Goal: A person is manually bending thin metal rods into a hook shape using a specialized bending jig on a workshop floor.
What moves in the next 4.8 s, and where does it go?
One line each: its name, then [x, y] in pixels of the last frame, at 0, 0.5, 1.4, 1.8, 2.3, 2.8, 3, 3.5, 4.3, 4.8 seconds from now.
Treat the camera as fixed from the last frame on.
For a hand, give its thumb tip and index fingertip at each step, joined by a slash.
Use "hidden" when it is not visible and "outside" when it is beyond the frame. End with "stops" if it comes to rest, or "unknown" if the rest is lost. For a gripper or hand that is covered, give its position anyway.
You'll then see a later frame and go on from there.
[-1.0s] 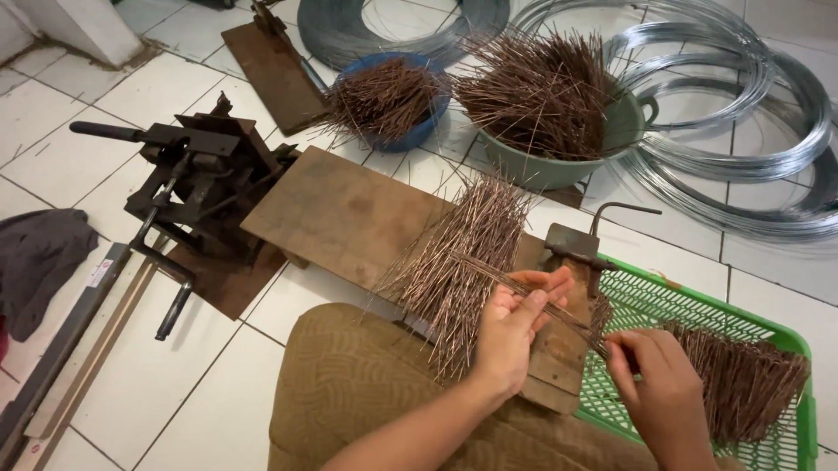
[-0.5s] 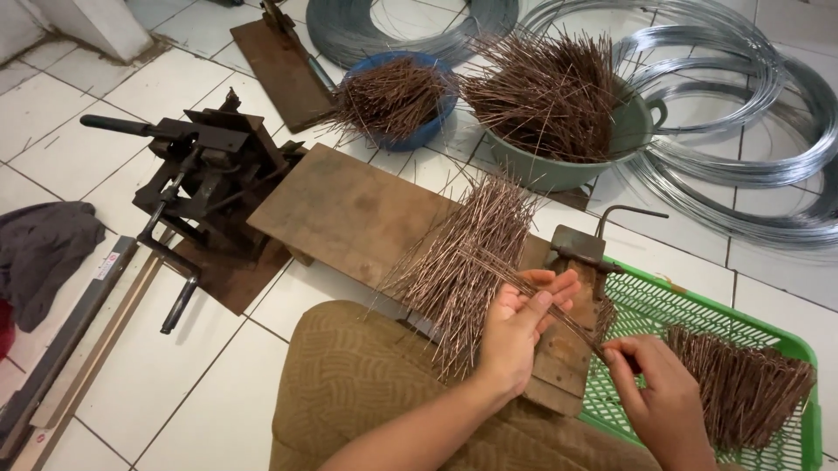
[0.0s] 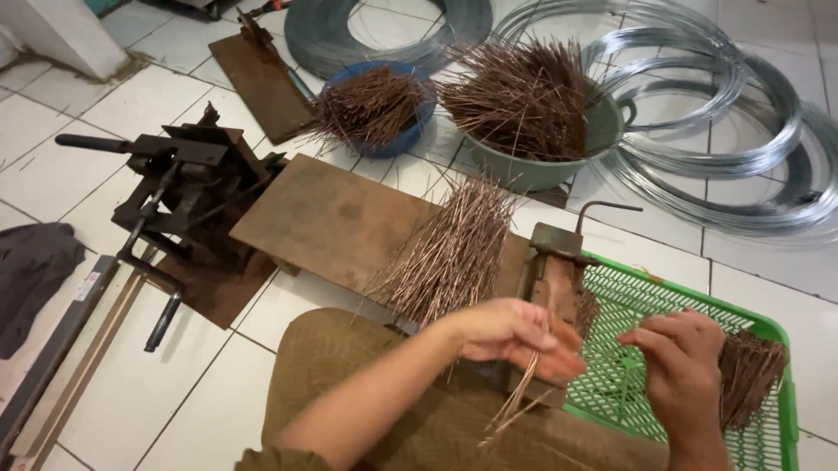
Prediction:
small bundle of thin copper rods: [528, 375] [558, 366] [602, 261] [596, 262] [615, 200] [596, 163] [588, 178] [569, 235] [563, 244] [563, 246]
left hand: [555, 342]/[576, 345] [573, 371]/[599, 379] [610, 269]/[595, 211] [614, 261]/[622, 256] [627, 217]/[629, 213] [606, 172]/[605, 162] [596, 185]/[593, 179] [578, 231]/[571, 230] [571, 243]/[564, 243] [572, 243]/[562, 242]
right hand: [636, 336]/[620, 337] [586, 333]/[587, 334] [573, 282]/[577, 290] [567, 292]/[560, 292] [572, 256]/[577, 255] [570, 211]/[569, 209] [566, 217]/[568, 218] [585, 199]/[581, 209] [570, 215]/[569, 216] [568, 217]/[569, 216]

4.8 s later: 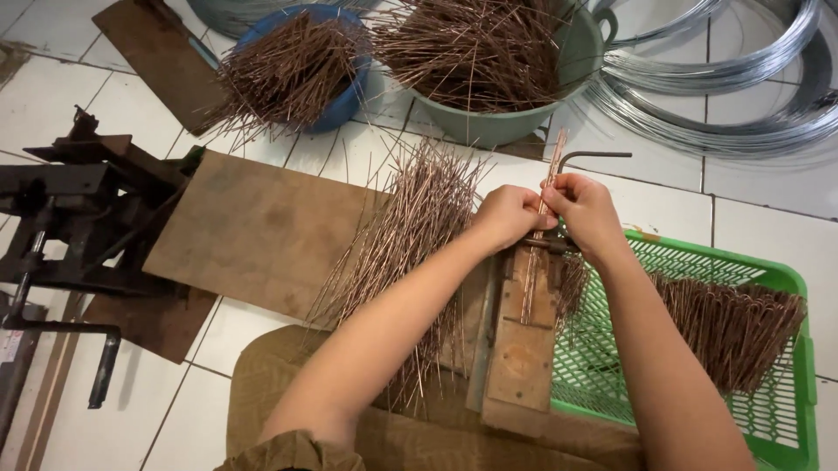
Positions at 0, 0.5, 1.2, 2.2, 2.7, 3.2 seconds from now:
small bundle of thin copper rods: [541, 228] [545, 231] [549, 216] [560, 286] [545, 316] [540, 309]
bent metal lever of the bending jig: [571, 154] [571, 154] [568, 164] [663, 224] [674, 259] [679, 278]
left hand: [550, 226]/[539, 223] [547, 293]/[495, 243] [546, 287]/[502, 250] [535, 276]/[506, 242] [555, 276]/[509, 248] [545, 277]/[501, 242]
right hand: [544, 191]/[545, 188] [547, 194]/[550, 193] [571, 179]/[592, 156] [713, 310]/[797, 345] unknown

